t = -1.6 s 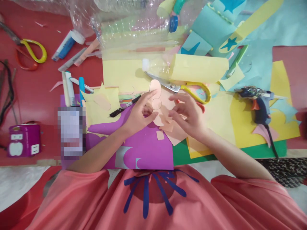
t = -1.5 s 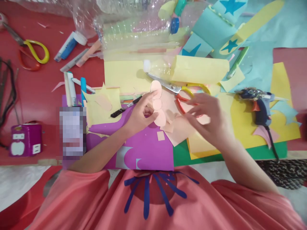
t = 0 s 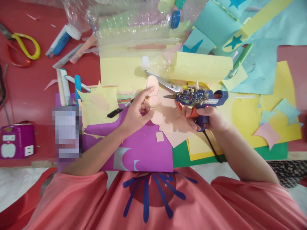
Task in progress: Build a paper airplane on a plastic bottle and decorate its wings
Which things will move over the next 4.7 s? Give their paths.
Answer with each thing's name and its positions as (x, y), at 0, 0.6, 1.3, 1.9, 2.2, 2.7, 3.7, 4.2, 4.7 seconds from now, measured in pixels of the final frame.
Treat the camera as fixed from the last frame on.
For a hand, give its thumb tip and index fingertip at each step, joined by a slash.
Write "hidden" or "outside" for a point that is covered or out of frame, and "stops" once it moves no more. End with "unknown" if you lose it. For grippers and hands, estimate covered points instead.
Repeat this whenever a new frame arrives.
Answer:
peach paper propeller: (154, 100) (155, 102) (155, 101) (156, 102) (156, 102) (156, 101) (158, 103) (154, 101) (160, 104)
blue hot glue gun: (201, 102) (199, 105) (195, 107) (195, 108) (195, 108) (196, 107) (193, 110) stops
left hand: (160, 110)/(157, 89) (161, 113)/(157, 89) (163, 113)/(159, 87) (163, 114)/(160, 89) (163, 115)/(160, 89) (163, 115)/(159, 88) (161, 115)/(163, 91) (162, 113)/(156, 86) (159, 117)/(162, 92)
right hand: (194, 113)/(190, 117) (187, 113)/(189, 121) (179, 114)/(190, 124) (177, 115)/(192, 125) (178, 115)/(192, 124) (179, 113)/(192, 125) (177, 115)/(188, 121) (177, 116)/(190, 122) (177, 117)/(190, 123)

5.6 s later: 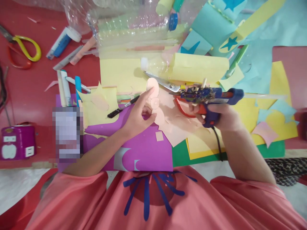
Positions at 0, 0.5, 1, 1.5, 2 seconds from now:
peach paper propeller: (155, 102) (155, 102) (149, 97) (146, 96) (148, 97)
blue hot glue gun: (210, 100) (270, 107) (265, 109) hidden hidden
plastic bottle wrapped in yellow paper: (188, 67) (188, 67) (188, 67) (188, 65) (195, 98)
left hand: (159, 114)/(158, 89) (156, 114)/(157, 89) (152, 109)/(147, 83) (148, 106)/(145, 81) (149, 109)/(149, 83)
right hand: (202, 110)/(198, 114) (271, 103)/(255, 111) (248, 79)/(242, 80) (182, 79)/(181, 53) (194, 106)/(189, 88)

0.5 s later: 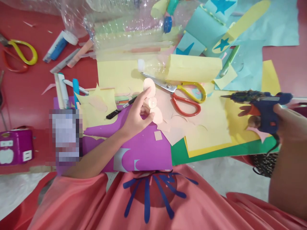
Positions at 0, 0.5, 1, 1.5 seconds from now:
peach paper propeller: (152, 102) (146, 98) (144, 97) (146, 98)
plastic bottle wrapped in yellow paper: (183, 68) (183, 68) (182, 66) (191, 97)
left hand: (154, 114)/(154, 90) (150, 109)/(144, 84) (146, 107)/(142, 82) (147, 110)/(146, 84)
right hand: (262, 100)/(249, 108) (239, 78)/(234, 79) (178, 80)/(176, 54) (190, 105)/(184, 88)

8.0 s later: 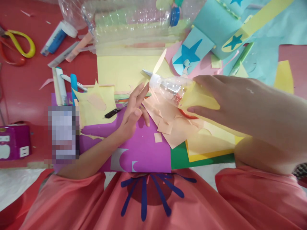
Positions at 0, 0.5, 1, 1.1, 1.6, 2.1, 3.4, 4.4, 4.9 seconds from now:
peach paper propeller: (151, 78) (151, 81) (148, 86) (147, 98) (147, 90) (146, 85) (148, 82) (147, 84) (144, 89)
plastic bottle wrapped in yellow paper: hidden hidden hidden (189, 104) (189, 99) (189, 94) (191, 90) (189, 89) (186, 89)
left hand: (136, 110)/(145, 85) (135, 105)/(151, 86) (139, 103)/(153, 87) (141, 105)/(154, 88) (140, 103)/(152, 85) (139, 101)/(150, 79) (140, 101)/(153, 84) (141, 103)/(153, 82) (143, 102)/(144, 83)

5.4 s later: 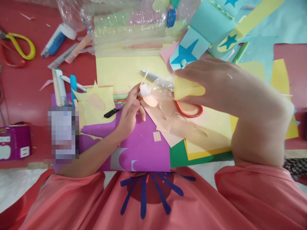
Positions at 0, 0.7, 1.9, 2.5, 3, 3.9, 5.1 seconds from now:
peach paper propeller: (141, 89) (155, 113) (151, 141) (153, 138) (150, 141) (153, 144) (153, 135)
plastic bottle wrapped in yellow paper: (181, 88) (166, 58) (149, 91) (140, 83) (147, 85) (148, 94) (143, 85)
left hand: (139, 100)/(143, 84) (157, 113)/(146, 89) (141, 104)/(135, 83) (142, 104)/(142, 87) (135, 100)/(133, 78) (131, 102)/(124, 72) (148, 111)/(133, 73)
right hand: (188, 95)/(176, 84) (176, 83)/(161, 59) (152, 127)/(153, 96) (150, 128)/(157, 99) (151, 132)/(159, 93) (153, 128)/(157, 94) (168, 96)/(169, 74)

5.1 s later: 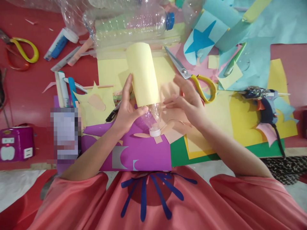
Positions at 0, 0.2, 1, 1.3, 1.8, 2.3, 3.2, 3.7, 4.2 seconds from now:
plastic bottle wrapped in yellow paper: (144, 86) (148, 88) (155, 89) stops
left hand: (149, 111)/(134, 74) (152, 112)/(138, 77) (146, 110)/(141, 85) (103, 86)/(98, 86) (100, 91)/(95, 88) (153, 108)/(163, 96) (154, 111)/(162, 96) stops
right hand: (169, 96)/(169, 75) (157, 117)/(156, 89) (161, 117)/(164, 87) (162, 116)/(164, 88) (164, 113)/(166, 91) (164, 112)/(165, 94) (244, 110)/(267, 111) unknown

